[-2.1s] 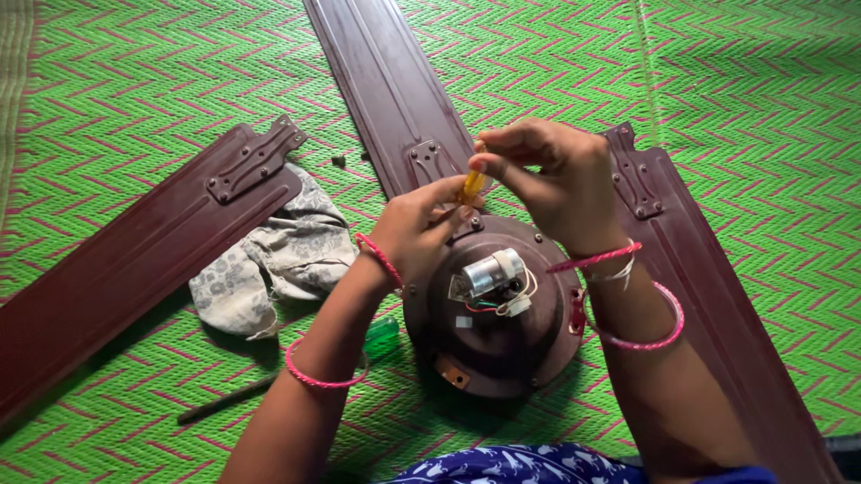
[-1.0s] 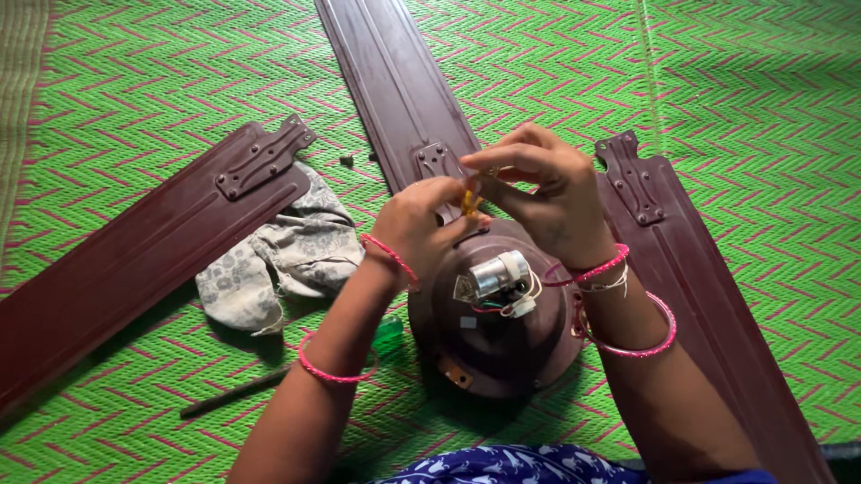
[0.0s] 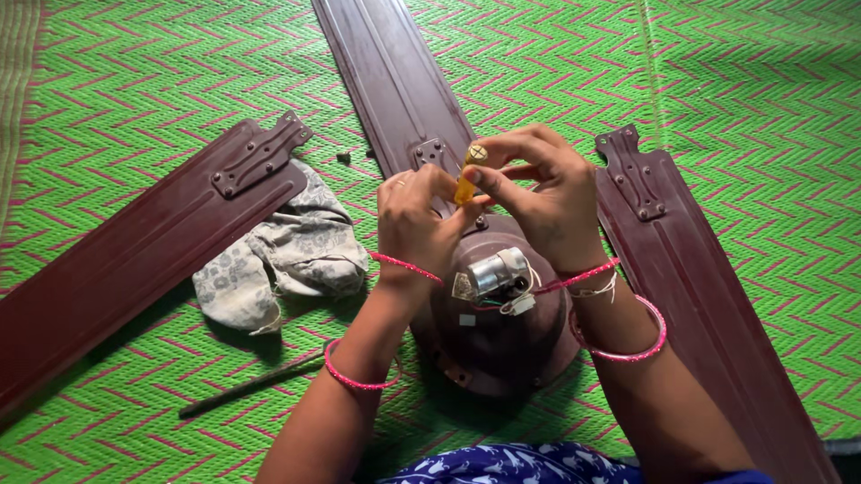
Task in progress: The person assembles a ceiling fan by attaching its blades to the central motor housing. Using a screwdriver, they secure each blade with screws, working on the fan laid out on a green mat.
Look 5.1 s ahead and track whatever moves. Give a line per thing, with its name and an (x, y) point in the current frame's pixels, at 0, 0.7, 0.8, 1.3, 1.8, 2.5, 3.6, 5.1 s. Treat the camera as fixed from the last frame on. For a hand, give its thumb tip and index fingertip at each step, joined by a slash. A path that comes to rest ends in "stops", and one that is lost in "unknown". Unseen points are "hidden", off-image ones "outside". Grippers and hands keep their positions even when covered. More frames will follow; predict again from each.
yellow-handled screwdriver: (467, 184) (464, 189) (466, 189) (466, 186) (464, 191) (563, 163) (560, 185) (559, 188)
left hand: (487, 202)/(454, 195) (477, 212)/(450, 199) (484, 211)/(453, 197) (476, 218)/(476, 200) (486, 222)/(462, 194) (457, 232)/(457, 224) (427, 237)/(430, 220) (419, 223)/(409, 210)
right hand: (472, 172)/(477, 144) (461, 180)/(466, 139) (462, 179)/(469, 138) (472, 184)/(462, 132) (464, 177)/(471, 144) (620, 140)/(621, 125) (611, 168)/(611, 157) (598, 173)/(604, 158)

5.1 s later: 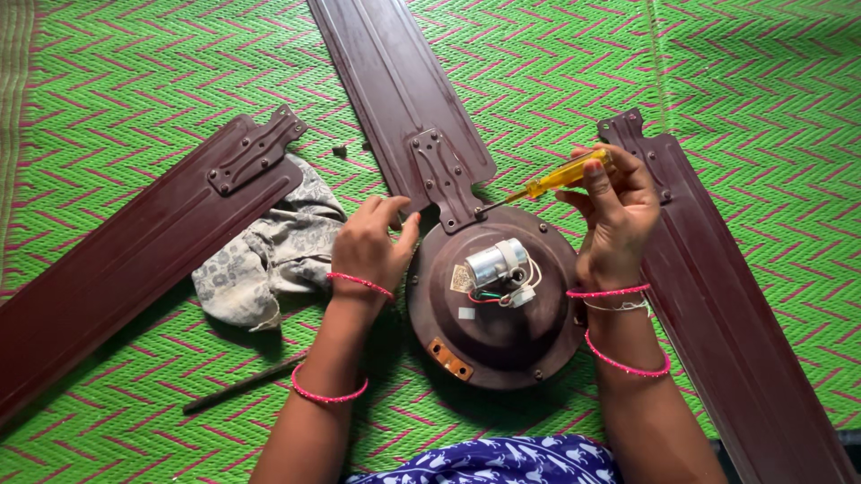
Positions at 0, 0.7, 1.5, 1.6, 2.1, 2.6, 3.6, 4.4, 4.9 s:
yellow-handled screwdriver: (554, 179) (536, 174) (530, 171) (529, 176) (527, 172) (518, 174) (500, 179) (494, 169) (491, 163)
left hand: (415, 217)/(405, 204) (454, 205)/(454, 195) (452, 205)/(453, 196) (451, 205)/(453, 196) (452, 206)/(454, 197) (453, 207)/(455, 196) (486, 196)/(497, 172) (494, 195)/(473, 183) (487, 196)/(483, 174)
right hand: (594, 163)/(600, 147) (564, 163)/(572, 132) (554, 165)/(556, 125) (552, 168)/(551, 128) (548, 165)/(550, 126) (540, 168)/(534, 132) (503, 167)/(504, 137) (506, 158)/(488, 125) (484, 164)/(474, 131)

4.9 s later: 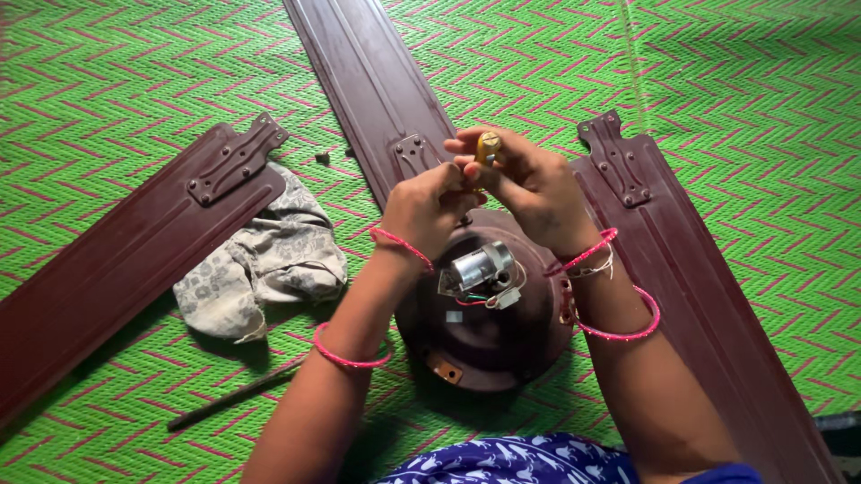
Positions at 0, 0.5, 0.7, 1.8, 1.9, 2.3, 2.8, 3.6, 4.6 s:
yellow-handled screwdriver: (483, 164) (477, 171) (488, 163) (487, 181) (486, 181) (489, 182) (501, 157) (483, 160) (478, 189)
left hand: (480, 197)/(475, 175) (473, 207)/(465, 203) (483, 205)/(466, 199) (487, 209)/(472, 203) (487, 209)/(472, 203) (489, 213)/(468, 207) (482, 211)/(468, 199) (473, 210)/(473, 202) (444, 206)/(470, 191)
right hand: (477, 166)/(466, 133) (480, 174)/(456, 142) (484, 167)/(469, 137) (487, 117)/(517, 167) (482, 120)/(514, 167) (488, 114)/(513, 162) (508, 98)/(507, 165) (462, 123)/(481, 164) (478, 99)/(497, 157)

